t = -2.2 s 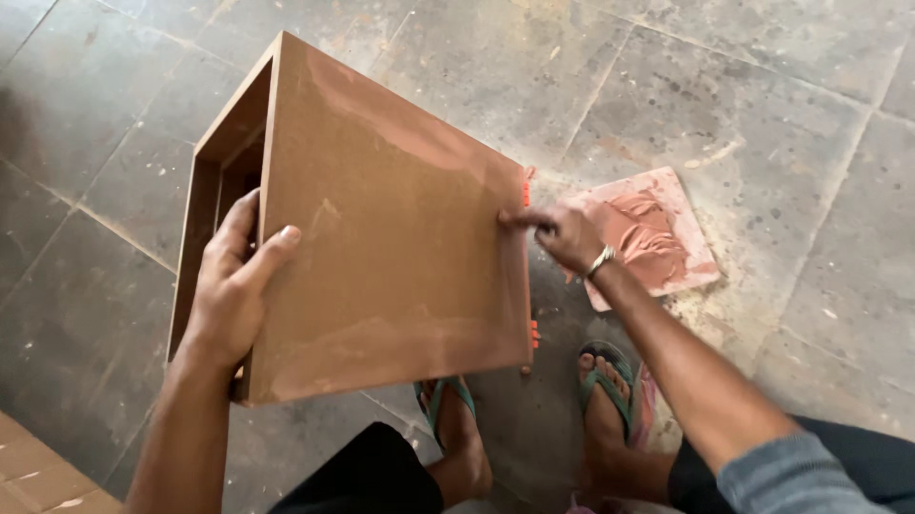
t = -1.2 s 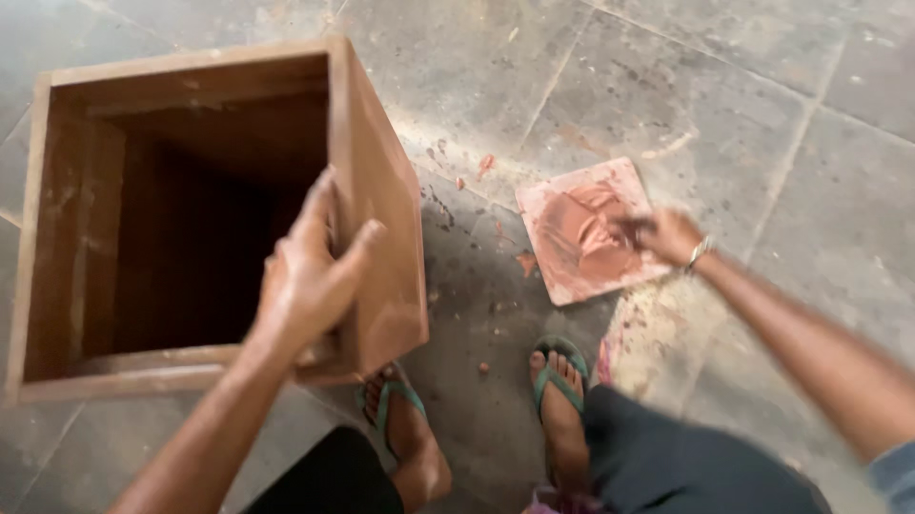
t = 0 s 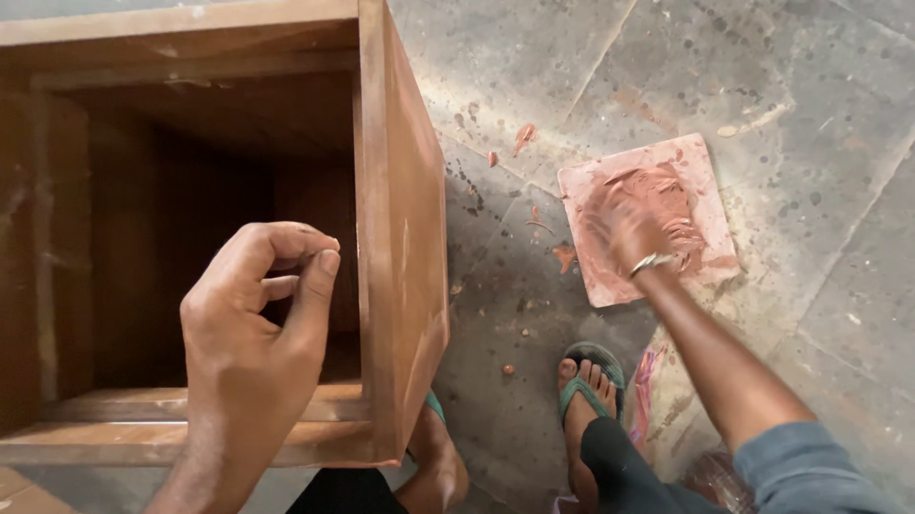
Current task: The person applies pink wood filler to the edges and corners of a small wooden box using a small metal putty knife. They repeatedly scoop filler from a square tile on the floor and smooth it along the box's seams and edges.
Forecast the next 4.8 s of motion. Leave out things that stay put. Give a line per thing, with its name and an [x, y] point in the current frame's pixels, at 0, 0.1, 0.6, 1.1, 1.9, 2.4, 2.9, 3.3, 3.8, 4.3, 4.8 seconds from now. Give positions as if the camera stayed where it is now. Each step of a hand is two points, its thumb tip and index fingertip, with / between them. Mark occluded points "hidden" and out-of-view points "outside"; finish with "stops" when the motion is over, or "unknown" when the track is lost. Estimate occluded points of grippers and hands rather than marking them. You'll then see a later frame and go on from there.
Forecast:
small metal putty knife: [606, 217] [595, 234] [601, 213] [622, 228] [905, 423] hidden outside outside [277, 290] [309, 248] [301, 252]
left hand: [327, 252]/[326, 249] [319, 247]/[317, 249] [339, 239]/[303, 302] [286, 225]/[261, 275] outside unknown
right hand: [616, 221]/[618, 214] [607, 226]/[614, 223] [588, 219]/[610, 222] [588, 214]/[590, 215] outside unknown

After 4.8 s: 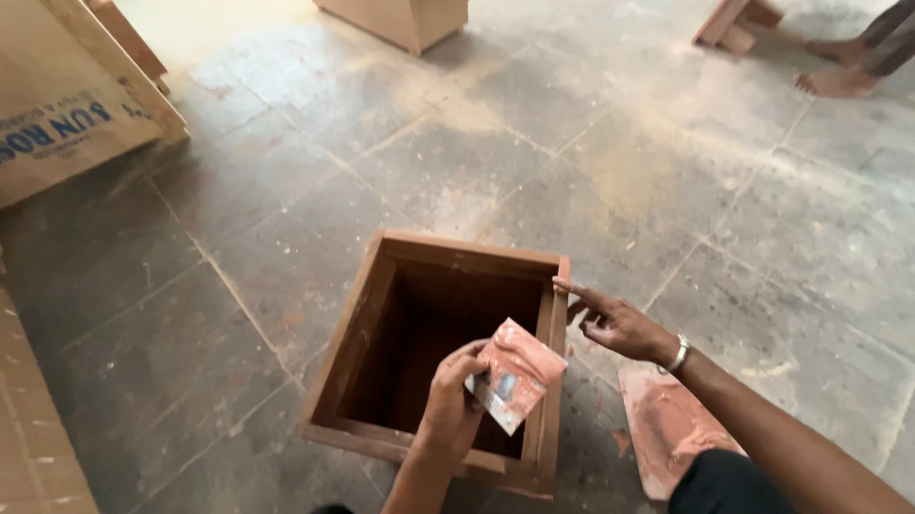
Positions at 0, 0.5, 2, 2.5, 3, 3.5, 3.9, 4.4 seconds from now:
small metal putty knife: [513, 374] [496, 379] [491, 361] [491, 360] [489, 357] [492, 359] [516, 396] [507, 423]
left hand: [483, 362]/[505, 343] [462, 368]/[483, 346] [454, 353]/[475, 331] [455, 351]/[478, 332] [452, 351]/[473, 329] [454, 354]/[476, 333] [487, 378]/[510, 360] [475, 388]/[499, 371]
right hand: [589, 323]/[560, 275] [587, 318]/[564, 273] [595, 416]/[565, 368] [581, 503]/[550, 440] [588, 505]/[555, 449] outside/[549, 462] [607, 488]/[607, 400] [607, 489]/[551, 455]

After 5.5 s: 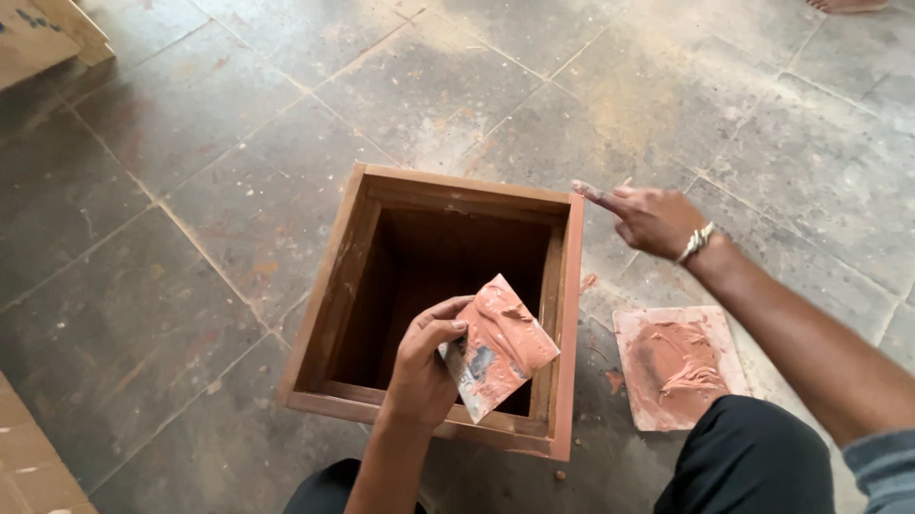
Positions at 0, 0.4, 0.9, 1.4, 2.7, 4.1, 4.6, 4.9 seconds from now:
open wooden box: [440, 307] [440, 307] [450, 301] [519, 260] [562, 259] stops
small metal putty knife: [499, 347] [455, 310] [451, 302] [485, 339] [572, 316] [539, 289] [529, 280] [522, 283]
left hand: [459, 323]/[489, 301] [406, 301]/[435, 269] [405, 291]/[432, 258] [446, 314]/[468, 293] [534, 294]/[555, 279] [500, 273]/[523, 255] [487, 266]/[508, 247] [479, 270]/[499, 251]
right hand: [625, 216]/[576, 189] [512, 444]/[494, 353] [508, 448]/[486, 369] [628, 370]/[588, 288] [683, 392]/[744, 325] [603, 425]/[616, 341] [588, 452]/[604, 371] [578, 413]/[614, 347]

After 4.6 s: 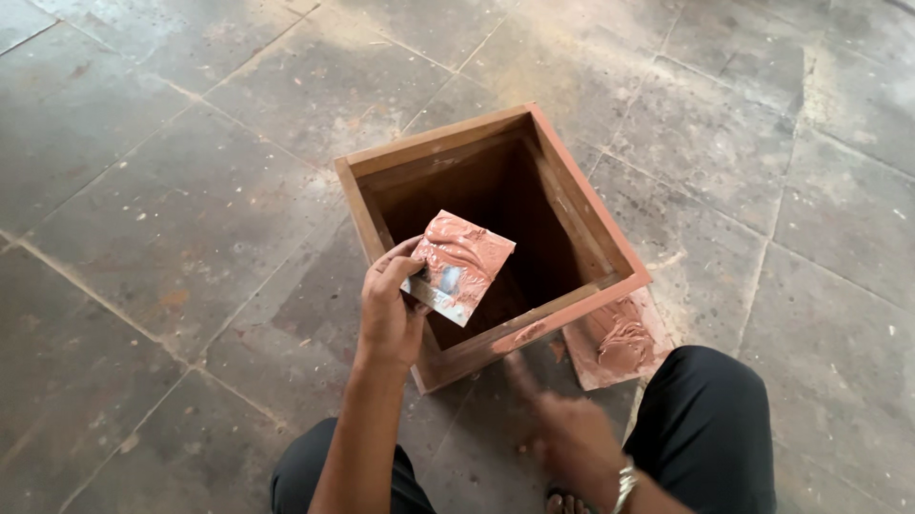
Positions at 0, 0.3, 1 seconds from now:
small metal putty knife: [457, 266] [451, 270] [431, 267]
left hand: [414, 258]/[433, 236] [408, 263]/[425, 241] [387, 263]/[410, 238]
right hand: [536, 420]/[539, 342] [522, 385]/[545, 317] [501, 418]/[507, 334]

